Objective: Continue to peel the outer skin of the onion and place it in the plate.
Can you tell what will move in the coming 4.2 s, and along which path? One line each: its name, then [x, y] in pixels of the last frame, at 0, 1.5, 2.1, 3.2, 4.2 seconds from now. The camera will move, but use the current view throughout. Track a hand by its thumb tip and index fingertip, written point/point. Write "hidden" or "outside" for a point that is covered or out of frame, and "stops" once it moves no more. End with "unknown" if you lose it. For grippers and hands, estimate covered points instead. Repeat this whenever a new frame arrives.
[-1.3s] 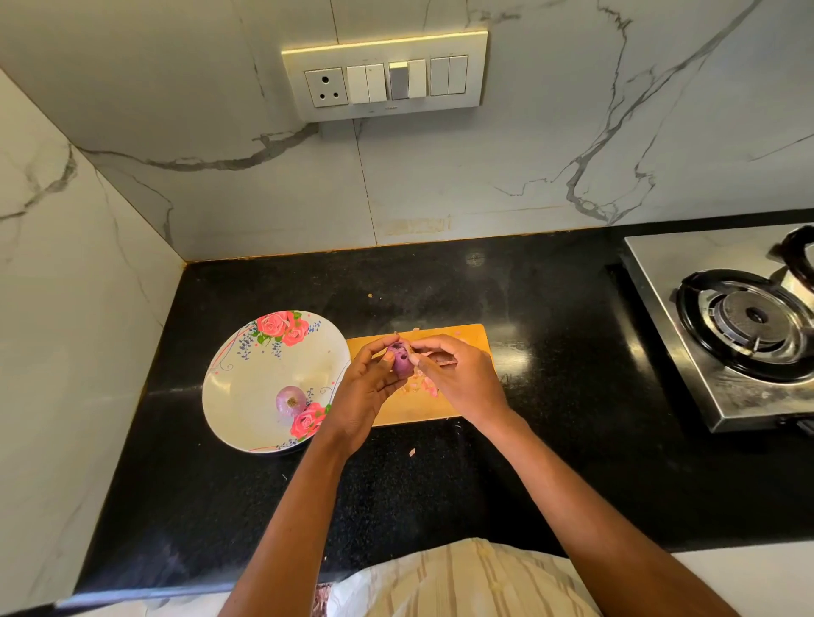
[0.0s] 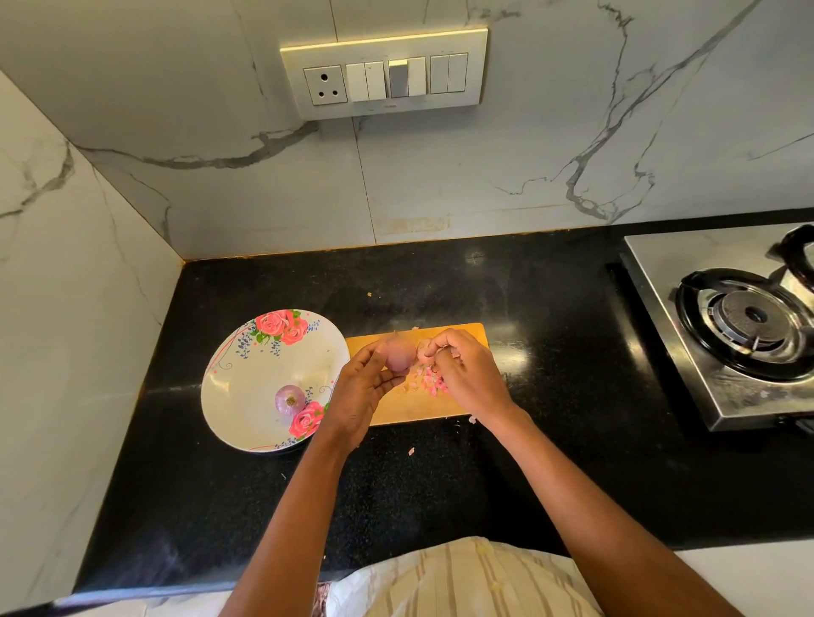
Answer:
left hand: [382, 347]/[398, 341] [402, 353]/[402, 338] [399, 351]/[395, 337] [400, 354]/[400, 342] [403, 356]/[401, 340]
right hand: [439, 352]/[426, 355] [431, 357]/[425, 348] [424, 353]/[423, 352] [431, 357]/[426, 345] [418, 356]/[420, 339]

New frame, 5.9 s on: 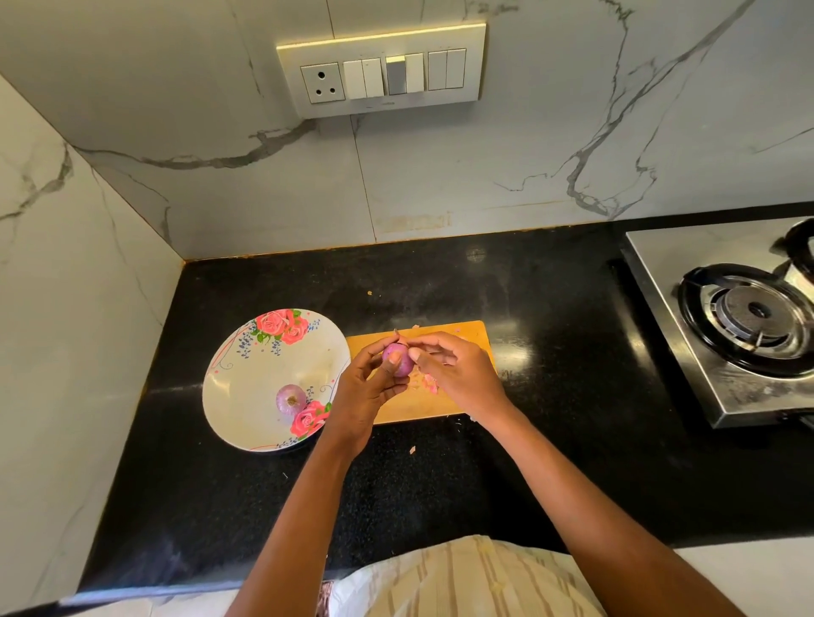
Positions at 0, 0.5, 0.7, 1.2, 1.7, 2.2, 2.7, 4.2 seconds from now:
right hand: [414, 352]/[407, 339] [414, 358]/[412, 352] [421, 354]/[416, 350] [414, 357]/[413, 346] [414, 356]/[412, 341] [423, 356]/[421, 348] [417, 364]/[417, 355] [421, 362]/[428, 348]

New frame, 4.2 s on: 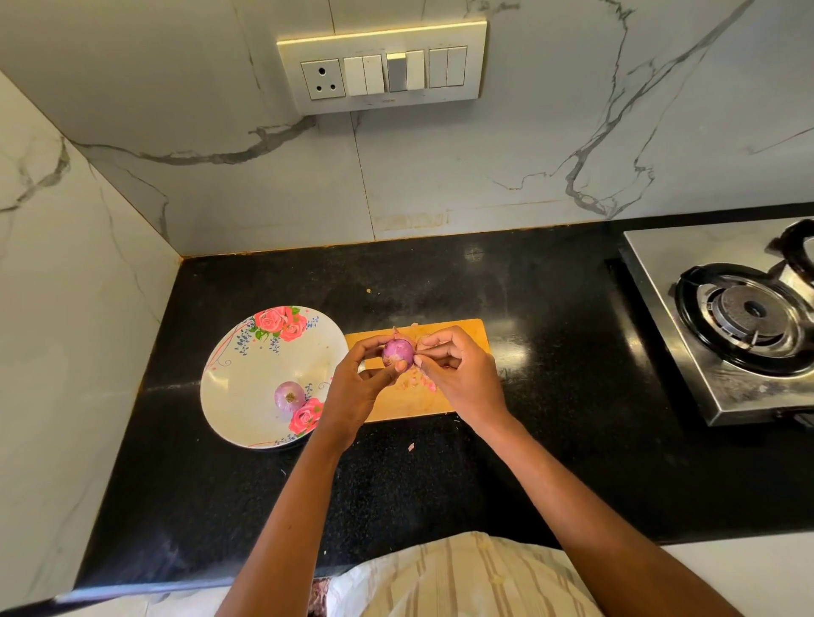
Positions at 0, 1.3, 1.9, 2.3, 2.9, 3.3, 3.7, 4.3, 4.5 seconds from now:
left hand: [404, 360]/[391, 339] [405, 362]/[400, 335] [405, 364]/[402, 338] [406, 370]/[404, 343] [405, 370]/[402, 346] [404, 360]/[402, 340] [397, 347]/[400, 339] [392, 347]/[400, 339] [397, 354]/[399, 340]
right hand: [420, 359]/[428, 345] [418, 357]/[415, 346] [416, 357]/[414, 344] [425, 355]/[423, 346] [418, 365]/[413, 355] [424, 357]/[419, 343] [415, 360]/[412, 345] [433, 350]/[427, 345] [432, 358]/[419, 341]

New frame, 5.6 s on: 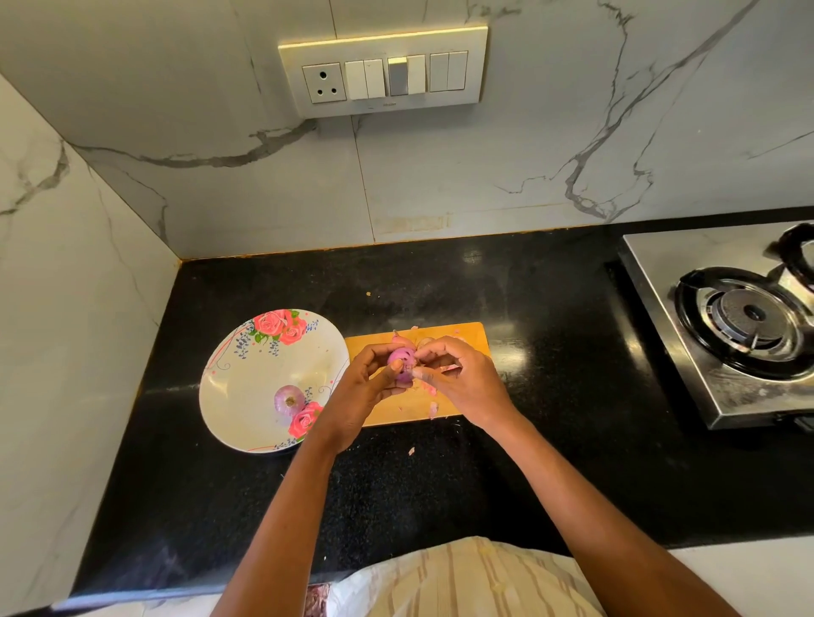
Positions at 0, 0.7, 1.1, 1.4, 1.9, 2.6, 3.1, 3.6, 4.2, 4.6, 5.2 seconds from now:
right hand: [415, 372]/[418, 358] [419, 365]/[418, 353] [420, 359]/[417, 352] [424, 363]/[421, 357] [440, 350]/[430, 347] [415, 364]/[410, 345] [421, 364]/[420, 359] [419, 361]/[414, 352] [436, 358]/[430, 344] [433, 353]/[427, 348] [421, 356]/[419, 346]

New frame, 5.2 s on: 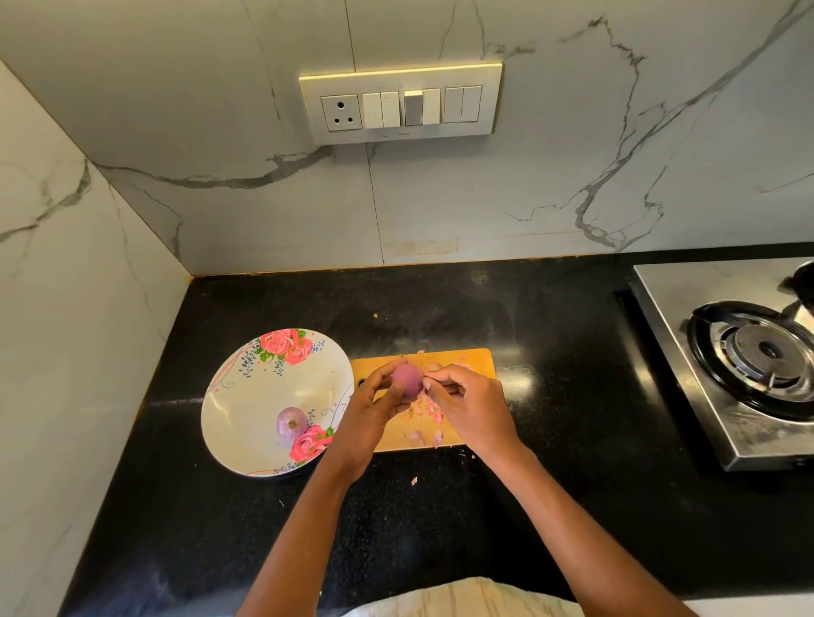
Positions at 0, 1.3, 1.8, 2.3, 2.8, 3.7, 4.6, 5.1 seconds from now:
right hand: [428, 383]/[425, 373] [437, 378]/[436, 370] [444, 385]/[430, 386] [429, 386]/[427, 373] [432, 385]/[428, 370] [444, 370]/[437, 362] [438, 357]/[432, 357] [425, 357]/[427, 354]

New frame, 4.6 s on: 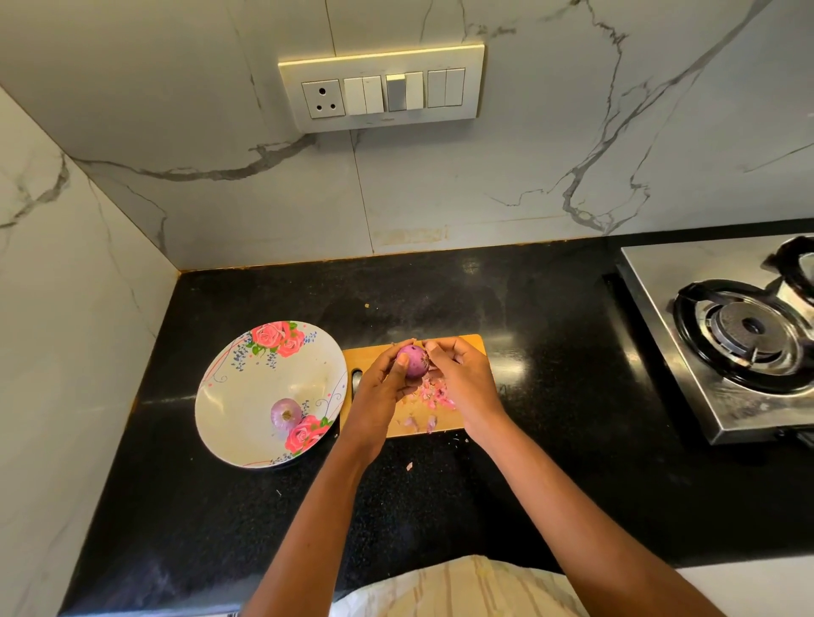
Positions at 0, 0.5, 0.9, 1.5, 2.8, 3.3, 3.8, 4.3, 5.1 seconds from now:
left hand: [404, 354]/[414, 342] [408, 354]/[404, 341] [409, 358]/[411, 350] [395, 359]/[402, 353] [392, 358]/[406, 356] [398, 357]/[409, 355] [398, 359]/[406, 361] [396, 358]/[408, 356] [413, 362]/[407, 345]
right hand: [429, 343]/[423, 343] [415, 343]/[417, 341] [420, 347]/[420, 347] [419, 355]/[414, 350] [418, 356]/[416, 358] [423, 360]/[420, 358] [427, 367]/[421, 361] [430, 366]/[422, 358] [440, 348]/[429, 348]

